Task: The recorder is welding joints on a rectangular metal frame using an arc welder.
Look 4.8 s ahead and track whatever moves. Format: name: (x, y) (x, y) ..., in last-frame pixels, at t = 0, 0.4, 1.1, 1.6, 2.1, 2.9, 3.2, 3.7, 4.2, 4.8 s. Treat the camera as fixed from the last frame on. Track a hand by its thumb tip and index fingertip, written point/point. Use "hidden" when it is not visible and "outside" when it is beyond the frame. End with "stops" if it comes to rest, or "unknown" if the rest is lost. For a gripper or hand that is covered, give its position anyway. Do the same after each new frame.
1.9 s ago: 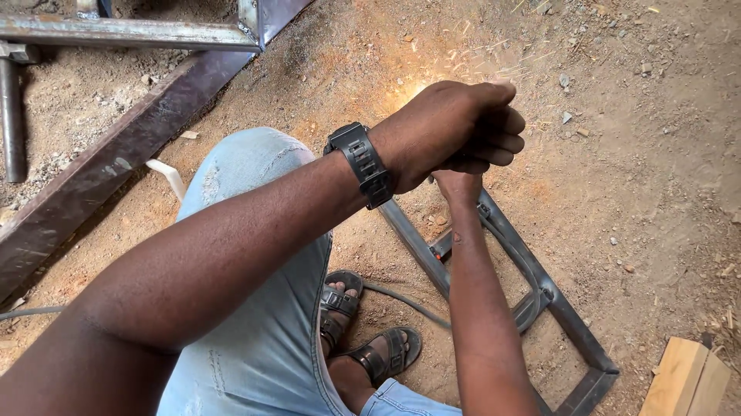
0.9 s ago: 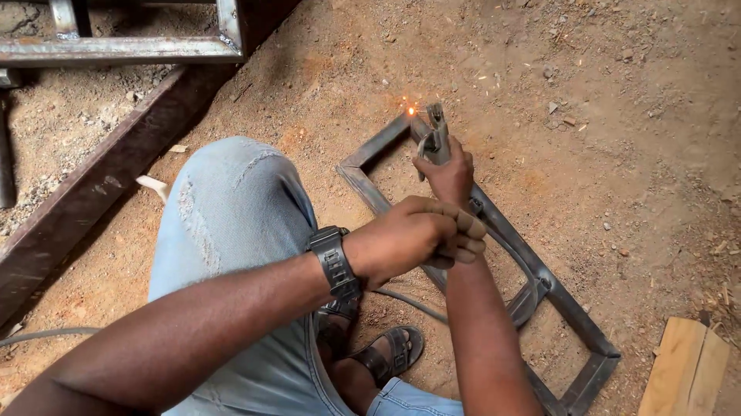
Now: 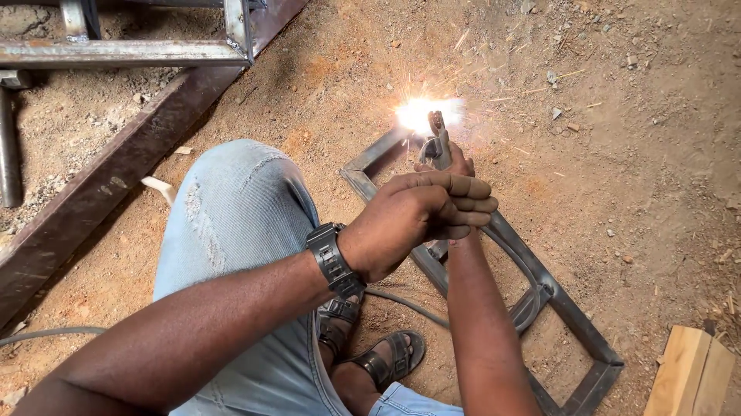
left hand: (447, 209)/(484, 188) (452, 222)/(484, 220) (446, 214)/(486, 194) (449, 223)/(483, 221) (444, 218)/(482, 200) (444, 213)/(481, 201) (442, 213)/(482, 195) (447, 214)/(482, 208) (443, 218)/(479, 204) (441, 212)/(480, 196)
right hand: (437, 155)/(442, 142) (417, 165)/(448, 141) (419, 175)/(452, 148) (418, 166)/(448, 144) (419, 176)/(446, 151) (424, 172)/(446, 150) (425, 174)/(447, 148) (417, 172)/(450, 149) (424, 171)/(446, 150) (427, 177)/(444, 153)

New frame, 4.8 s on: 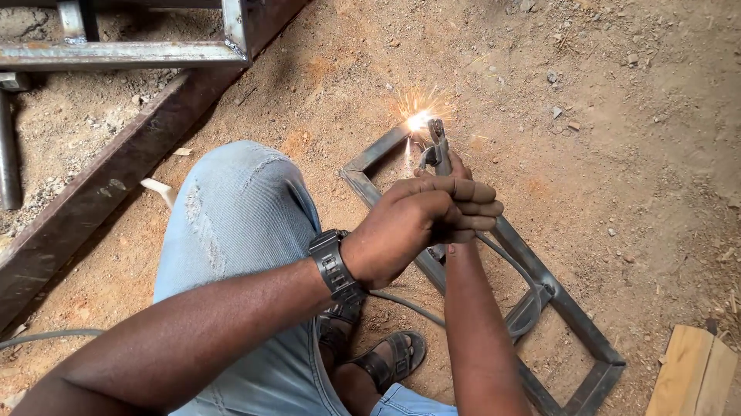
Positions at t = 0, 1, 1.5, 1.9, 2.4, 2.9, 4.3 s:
left hand: (448, 210)/(487, 195) (452, 216)/(491, 203) (459, 230)/(493, 231) (453, 219)/(489, 212) (451, 221)/(485, 215) (391, 146)/(414, 115) (455, 228)/(487, 227)
right hand: (431, 177)/(448, 153) (431, 173)/(449, 153) (416, 181)/(450, 159) (416, 182)/(451, 161) (414, 183)/(445, 161) (417, 174)/(448, 154) (411, 181)/(447, 156)

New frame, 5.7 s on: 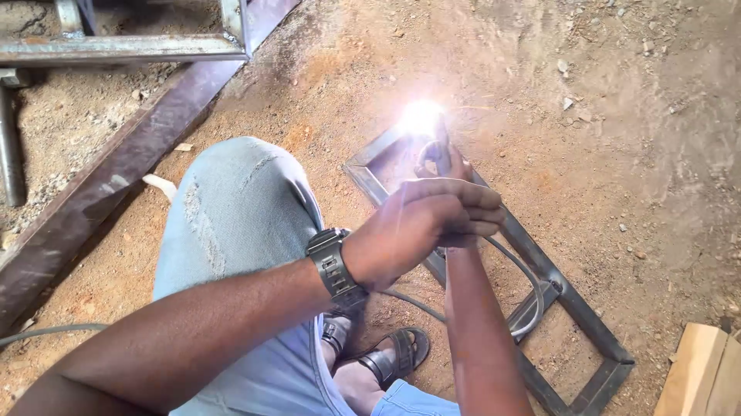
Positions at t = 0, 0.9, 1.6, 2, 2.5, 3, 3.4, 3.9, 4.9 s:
electrode holder with cable: (440, 150) (390, 182) (391, 206) (390, 208) (389, 207) (386, 190) (392, 205) stops
left hand: (458, 209)/(494, 201) (279, 120)/(308, 76) (374, 170)/(410, 163) (378, 169)/(416, 167) (380, 167)/(415, 168) (340, 139)/(370, 123) (372, 168)/(408, 164) (376, 170)/(413, 168) (371, 166)/(407, 161)
right hand: (423, 171)/(447, 143) (375, 214)/(404, 178) (369, 215)/(397, 190) (368, 215)/(397, 190) (368, 215)/(397, 191) (368, 213)/(399, 178) (366, 214)/(399, 186) stops

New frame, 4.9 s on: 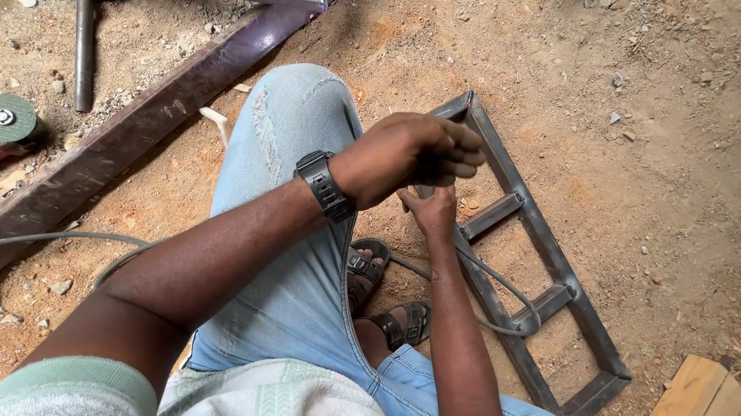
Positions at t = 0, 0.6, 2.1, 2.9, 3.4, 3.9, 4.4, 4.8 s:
electrode holder with cable: (423, 190) (424, 193) (424, 189) (422, 172) stops
left hand: (438, 127)/(471, 131) (446, 142)/(478, 146) (434, 129)/(460, 125) (408, 100)/(435, 84) (443, 155)/(476, 163) (413, 101)/(441, 86) (445, 154)/(476, 162) (443, 154)/(475, 160)
right hand: (397, 192)/(434, 176) (399, 194)/(438, 177) (399, 193)/(436, 172) (399, 191)/(437, 169) (399, 188)/(421, 187) (401, 191)/(439, 170) (400, 189)/(416, 193) (400, 189)/(428, 180)

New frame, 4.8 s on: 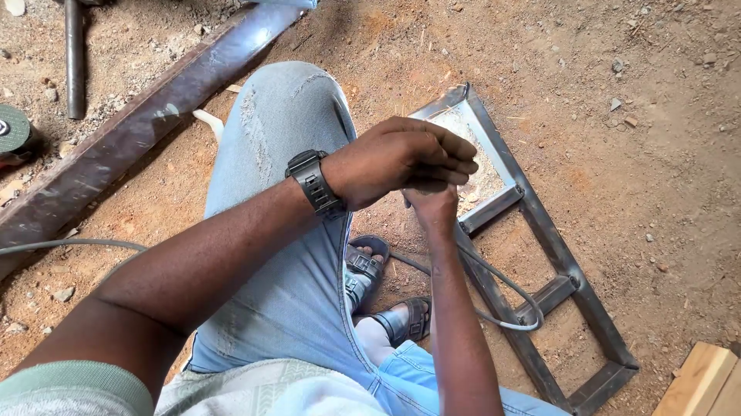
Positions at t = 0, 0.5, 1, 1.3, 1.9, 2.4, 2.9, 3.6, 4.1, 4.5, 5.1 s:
electrode holder with cable: (422, 168) (421, 168) (423, 180) (424, 187) (424, 180) (424, 174) (477, 151) (499, 386) outside outside hidden
left hand: (436, 148)/(469, 153) (400, 95)/(429, 75) (438, 150)/(472, 158) (437, 142)/(467, 144) (436, 135)/(467, 136) (406, 97)/(437, 85) (439, 136)/(469, 132) (437, 157)/(434, 140) (401, 210)/(422, 185) (403, 202)/(424, 184) (411, 204)/(421, 187)
right hand: (399, 186)/(427, 175) (397, 188)/(434, 165) (397, 185)/(418, 181) (399, 187)/(431, 170) (398, 188)/(428, 173) (399, 189)/(438, 167) (451, 174)/(492, 159) outside outside outside (530, 373)/(562, 365)

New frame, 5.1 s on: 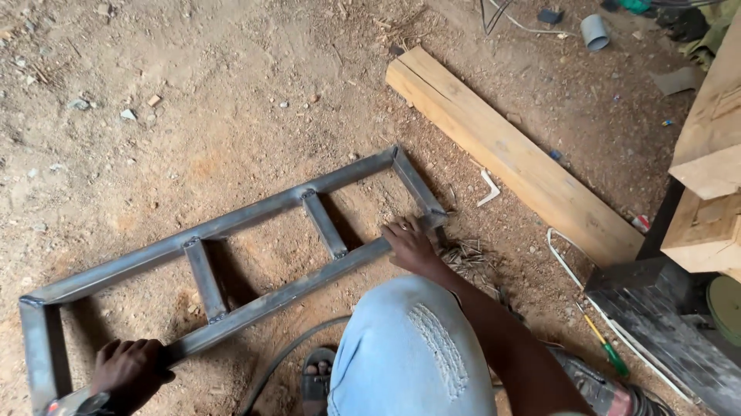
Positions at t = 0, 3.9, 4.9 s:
rectangular steel frame with two crossbars: (249, 263) (269, 281) (139, 305)
left hand: (175, 373)/(160, 354) (89, 362)/(8, 336) outside
right hand: (393, 253)/(386, 226) outside (475, 252)/(483, 226)

